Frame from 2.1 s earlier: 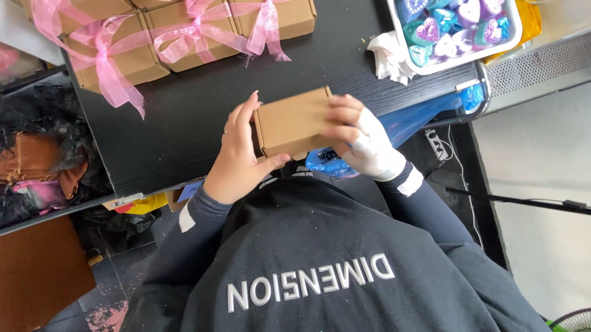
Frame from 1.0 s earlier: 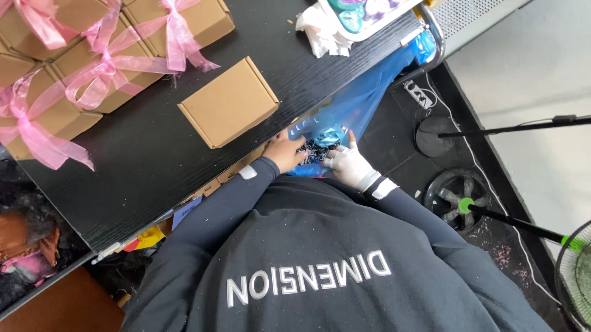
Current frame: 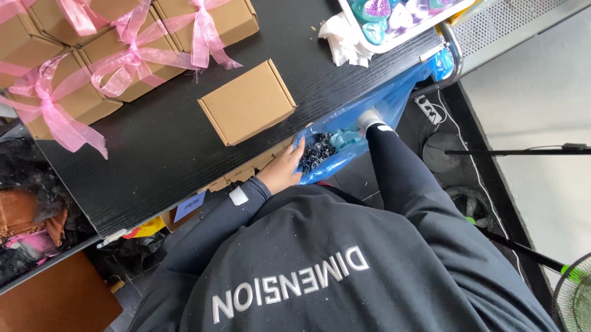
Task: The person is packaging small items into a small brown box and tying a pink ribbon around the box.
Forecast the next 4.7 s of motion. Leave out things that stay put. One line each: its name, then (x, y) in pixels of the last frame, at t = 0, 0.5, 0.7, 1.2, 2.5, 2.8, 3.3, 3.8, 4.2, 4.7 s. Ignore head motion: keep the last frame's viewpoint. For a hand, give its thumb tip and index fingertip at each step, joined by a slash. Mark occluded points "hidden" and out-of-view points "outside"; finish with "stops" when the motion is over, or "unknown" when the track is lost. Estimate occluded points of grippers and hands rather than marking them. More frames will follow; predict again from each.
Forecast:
sheer pink ribbon: (361, 124) (357, 127) (358, 133) hidden hidden (351, 127) (351, 129) (348, 126) (346, 127) (337, 136)
blue plastic bag: (356, 124) (359, 133) (362, 134) (354, 125) (351, 123) (346, 131) (345, 131) (344, 133) (341, 132) (336, 138)
left hand: (299, 172)/(301, 133) (297, 170)/(298, 133) (300, 167)/(302, 133) (297, 168)/(299, 133) (289, 165)/(293, 134) (287, 164)/(292, 135) (298, 167)/(294, 134) (296, 167)/(292, 137) stops
right hand: (347, 103)/(349, 101) (347, 146)/(349, 141) (344, 163)/(342, 159) (344, 129)/(348, 115) (346, 130)/(350, 126) (358, 130)/(357, 124) (354, 134)/(346, 130) (345, 134)/(359, 128) (337, 155)/(339, 120) (346, 128)/(339, 119)

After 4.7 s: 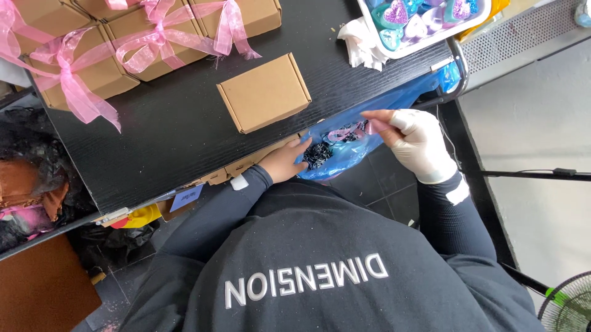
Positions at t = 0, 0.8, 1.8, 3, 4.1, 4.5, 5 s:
small brown cardboard box: (264, 93) (264, 93) (274, 96) (249, 154) (223, 135) (223, 135) (235, 129)
sheer pink ribbon: (362, 129) (307, 132) (219, 180) (212, 219) (262, 116) (267, 168) (255, 124)
blue plastic bag: (351, 136) (324, 154) stops
left hand: (307, 164)/(309, 136) (218, 162)/(226, 163) (213, 176)/(225, 171) (208, 153)/(225, 129) (171, 141)/(133, 94) (219, 112)/(172, 53) (273, 161)/(203, 83)
right hand: (373, 122)/(367, 112) (386, 82)/(366, 79) (281, 130)/(259, 70) (258, 112)/(231, 113) (275, 81)/(265, 70) (229, 146)/(228, 118) (244, 104)/(240, 118)

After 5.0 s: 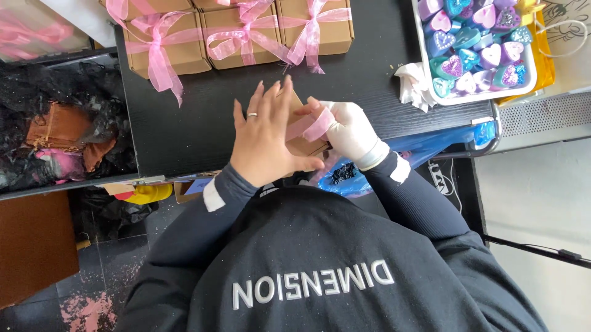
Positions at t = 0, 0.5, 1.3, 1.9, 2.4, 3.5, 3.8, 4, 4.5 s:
small brown cardboard box: (295, 124) (283, 132) (283, 136) (282, 138) (293, 135) (301, 115) (304, 126) (314, 129) (319, 136)
sheer pink ribbon: (312, 124) (326, 115) (341, 102) (339, 104) (350, 115) (341, 101) (309, 135) stops
left hand: (323, 162)/(286, 76) (294, 170)/(298, 84) (290, 182)/(302, 97) (288, 184)/(295, 101) (306, 177)/(316, 109) (322, 132)/(329, 100) (315, 129)/(327, 99) (312, 128)/(314, 94) (310, 124)/(303, 90)
right hand: (312, 104)/(299, 116) (339, 78)/(318, 88) (387, 57)/(364, 54) (385, 55)/(361, 63) (385, 72)/(370, 91) (278, 164)/(268, 145) (312, 146)/(311, 142) (329, 93)/(326, 76) (312, 107)/(312, 86)

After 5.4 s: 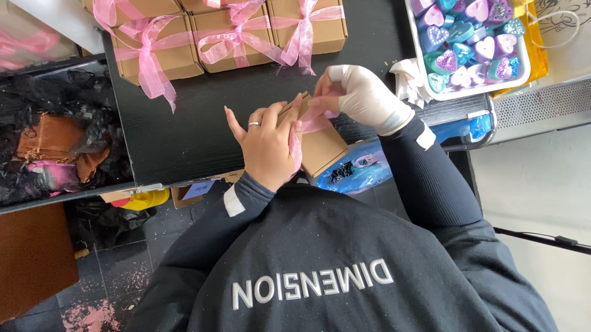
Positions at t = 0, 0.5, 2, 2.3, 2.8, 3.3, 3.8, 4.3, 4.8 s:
small brown cardboard box: (312, 136) (322, 131) (327, 134) (327, 135) (329, 132) (327, 135) (315, 125) (309, 123) (319, 122)
sheer pink ribbon: (305, 125) (310, 121) (320, 134) (320, 133) (325, 134) (321, 130) (315, 119) (319, 117) (325, 112)
left hand: (297, 125)/(299, 101) (296, 128)/(299, 99) (300, 126)/(306, 104) (299, 126)/(307, 104) (301, 126)/(306, 106) (300, 118)/(317, 99) (290, 112)/(299, 99) (294, 118)/(301, 108) (303, 124)/(310, 106)
right hand: (315, 107)/(324, 101) (321, 87)/(332, 85) (366, 159)/(370, 172) (364, 156)/(361, 165) (380, 149)/(369, 142) (363, 114)/(358, 117) (365, 95)/(353, 108) (387, 90)/(390, 116) (416, 96)/(412, 121)

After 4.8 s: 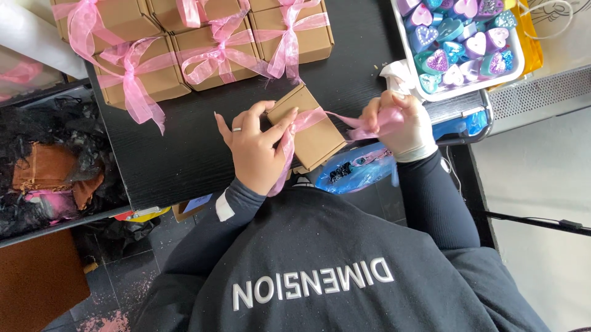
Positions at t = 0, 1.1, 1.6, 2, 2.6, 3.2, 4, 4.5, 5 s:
small brown cardboard box: (307, 127) (313, 138) (317, 135) (320, 141) (326, 151) (327, 164) (298, 168) (277, 155) (274, 157)
sheer pink ribbon: (312, 117) (307, 132) (315, 134) (320, 139) (323, 148) (322, 164) (294, 162) (272, 145) (269, 149)
left hand: (291, 131)/(296, 113) (293, 138)/(298, 120) (294, 129)/(292, 129) (296, 130)/(298, 124) (274, 129)/(271, 127) (233, 185)/(260, 175) (247, 158)/(277, 169) (220, 125)/(262, 123) (215, 127)/(266, 132)
right hand: (402, 96)/(400, 121) (320, 123)/(334, 111) (340, 138)/(358, 145) (351, 160)/(356, 175) (363, 162)/(360, 169) (366, 163)/(379, 171) (342, 158)/(351, 164) (331, 161)/(320, 163) (326, 166)/(306, 163)

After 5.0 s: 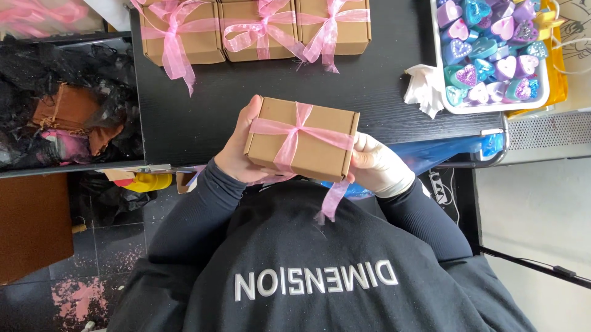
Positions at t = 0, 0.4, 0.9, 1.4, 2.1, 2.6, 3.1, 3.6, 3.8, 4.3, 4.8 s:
small brown cardboard box: (302, 138) (302, 135) (301, 127) (307, 125) (304, 122) (304, 126) (310, 128) stops
sheer pink ribbon: (298, 129) (298, 130) (301, 123) (306, 114) (306, 114) (290, 113) (298, 121) (304, 115) (308, 115) (309, 111) (310, 117)
left hand: (251, 97)/(297, 112) (256, 103)/(286, 103) (296, 115)/(273, 80) (295, 106)/(281, 86) (316, 188)/(321, 152) (248, 67)/(239, 63) (289, 122)/(272, 131) (310, 130)/(300, 110) (310, 126)/(306, 114) (308, 118)/(313, 88) (303, 114)/(305, 90)
right hand: (352, 155)/(331, 150) (351, 142)/(353, 147) (346, 141)/(352, 145) (338, 128)/(335, 136) (340, 124)/(335, 133) (339, 135)/(325, 137) (341, 136)/(327, 135) (347, 136)/(334, 136) (349, 126)/(359, 140) (359, 110)/(354, 128) (314, 145)/(322, 132)

